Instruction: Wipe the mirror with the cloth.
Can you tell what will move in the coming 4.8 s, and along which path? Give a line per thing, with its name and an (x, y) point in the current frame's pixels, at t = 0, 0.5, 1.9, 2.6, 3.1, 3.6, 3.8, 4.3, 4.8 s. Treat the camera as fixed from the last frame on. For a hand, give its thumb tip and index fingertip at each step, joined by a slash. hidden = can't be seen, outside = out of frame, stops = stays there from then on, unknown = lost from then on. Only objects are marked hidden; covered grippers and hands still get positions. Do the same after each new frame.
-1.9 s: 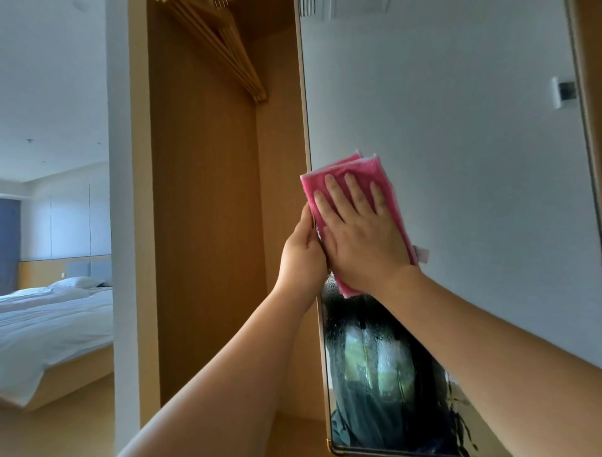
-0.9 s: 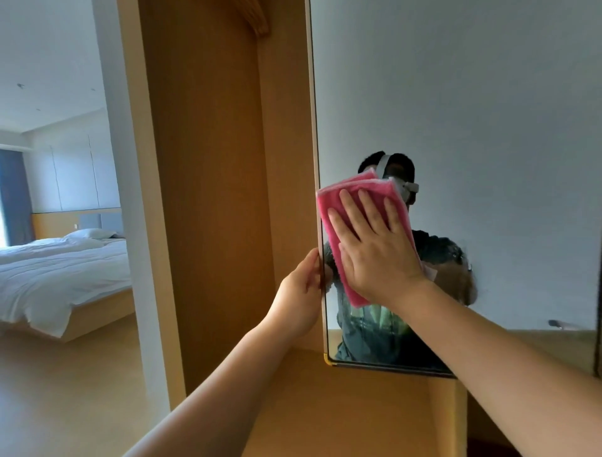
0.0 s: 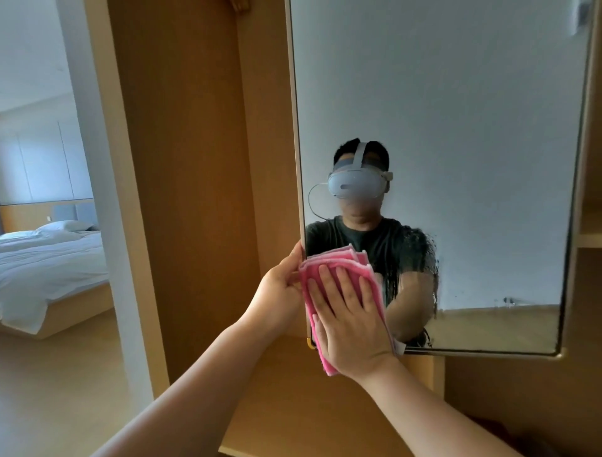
pink cloth: (343, 305) (367, 273) (435, 294) (485, 206) (536, 296) (536, 242) (539, 171) (524, 298) (486, 305)
left hand: (304, 283)/(311, 238) (293, 289)/(315, 241) (300, 278)/(317, 240) (300, 279)/(311, 233) (299, 270)/(312, 251) (302, 277)/(307, 242) (301, 276)/(307, 242) (300, 284)/(300, 238) (298, 282)/(307, 246)
right hand: (314, 313)/(314, 272) (341, 280)/(335, 239) (404, 298)/(403, 256) (449, 206)/(457, 161) (500, 289)/(519, 247) (496, 234)/(516, 189) (499, 170)/(518, 121) (486, 292)/(501, 250) (450, 298)/(470, 260)

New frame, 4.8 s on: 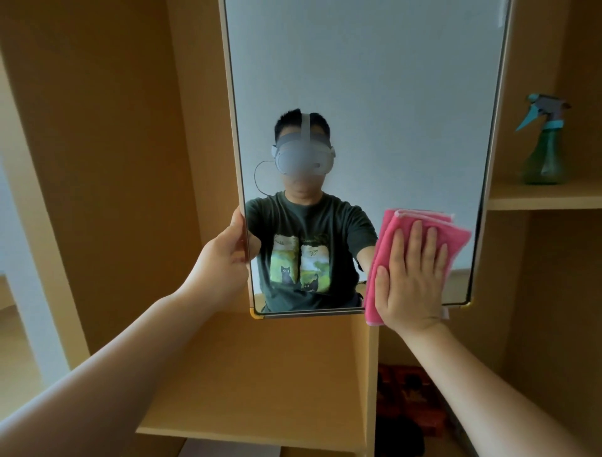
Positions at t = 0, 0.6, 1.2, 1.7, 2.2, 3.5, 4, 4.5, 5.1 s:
pink cloth: (415, 264) (340, 269) (287, 296) (231, 59) outside outside outside outside outside
left hand: (239, 252)/(248, 214) (245, 255)/(250, 214) (256, 254)/(260, 208) (193, 47)/(212, 11) outside outside outside outside outside
right hand: (385, 260)/(404, 224) (304, 274)/(317, 233) (266, 317)/(255, 296) (202, 0)/(214, 43) outside outside outside outside outside

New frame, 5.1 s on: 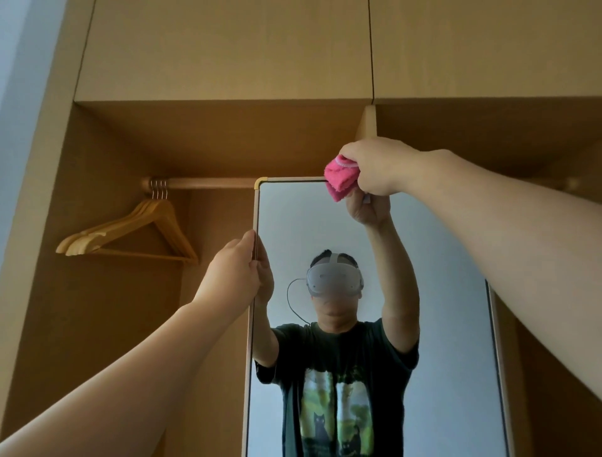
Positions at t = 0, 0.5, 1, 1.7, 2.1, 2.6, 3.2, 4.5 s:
pink cloth: (342, 175) (390, 173) (434, 172) (468, 178) (477, 207) (481, 238) (488, 282) (501, 389)
right hand: (362, 178)/(350, 175) (413, 184)/(398, 178) (454, 187)/(439, 173) (477, 200)/(473, 169) (479, 229)/(477, 198) (485, 256)/(481, 227) (491, 299)/(484, 275) (502, 409)/(501, 417)

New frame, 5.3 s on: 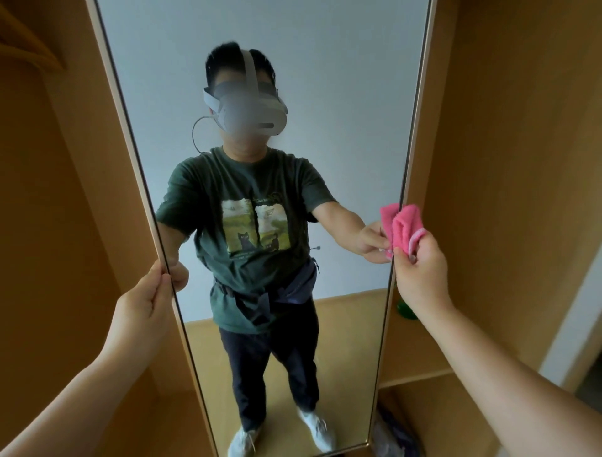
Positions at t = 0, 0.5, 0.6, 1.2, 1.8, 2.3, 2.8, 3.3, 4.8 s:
pink cloth: (405, 230) (399, 269) (398, 279) (392, 311) (388, 324) (383, 348) (382, 368) (380, 388) (329, 442)
left hand: (165, 276)/(172, 258) (176, 312)/(178, 291) (177, 318)/(180, 296) (184, 347)/(188, 323) (187, 360)/(190, 341) (194, 381)/(201, 365) (200, 411)/(210, 411) (200, 418)/(207, 428) (256, 428)/(261, 413)
right hand: (397, 245)/(402, 250) (392, 285)/(404, 295) (391, 293)/(402, 304) (383, 324)/(391, 333) (384, 339)/(391, 344) (380, 363)/(389, 369) (378, 383)/(387, 389) (377, 400)/(383, 406) outside/(321, 425)

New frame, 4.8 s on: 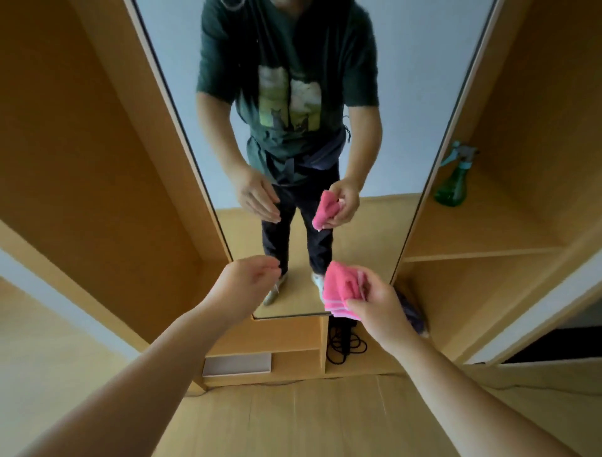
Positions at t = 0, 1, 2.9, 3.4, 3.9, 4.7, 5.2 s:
pink cloth: (344, 289) hidden hidden hidden outside outside outside
right hand: (348, 306)/(339, 275) outside outside outside outside outside (483, 2)/(462, 27)

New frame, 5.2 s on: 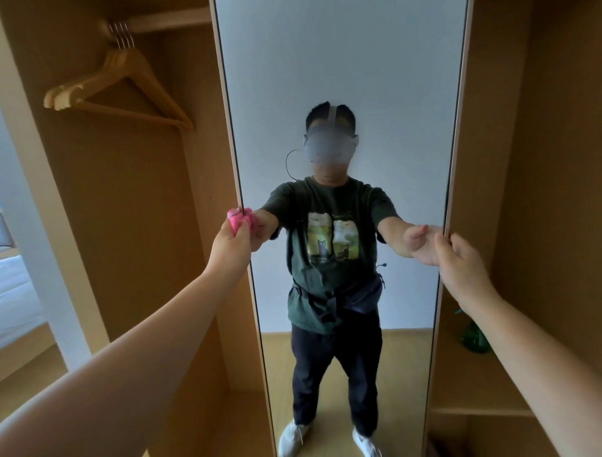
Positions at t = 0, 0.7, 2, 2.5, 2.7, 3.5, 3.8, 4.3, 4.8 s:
pink cloth: (240, 221) (244, 252) (247, 277) (251, 295) (252, 306) (257, 334) (259, 342) (261, 355) (263, 370)
left hand: (242, 213)/(253, 214) (246, 247)/(256, 244) (253, 280)/(251, 271) (253, 300)/(259, 283) (255, 311)/(260, 291) (259, 340)/(262, 321) (261, 350)/(261, 330) (263, 363)/(264, 344) (264, 380)/(265, 358)
right hand: (436, 232)/(431, 237) (430, 266)/(426, 269) (428, 306)/(424, 308) (424, 329)/(429, 312) (426, 342)/(431, 319) (427, 377)/(427, 350) (428, 388)/(429, 359) (429, 404)/(433, 374) (430, 422)/(434, 389)

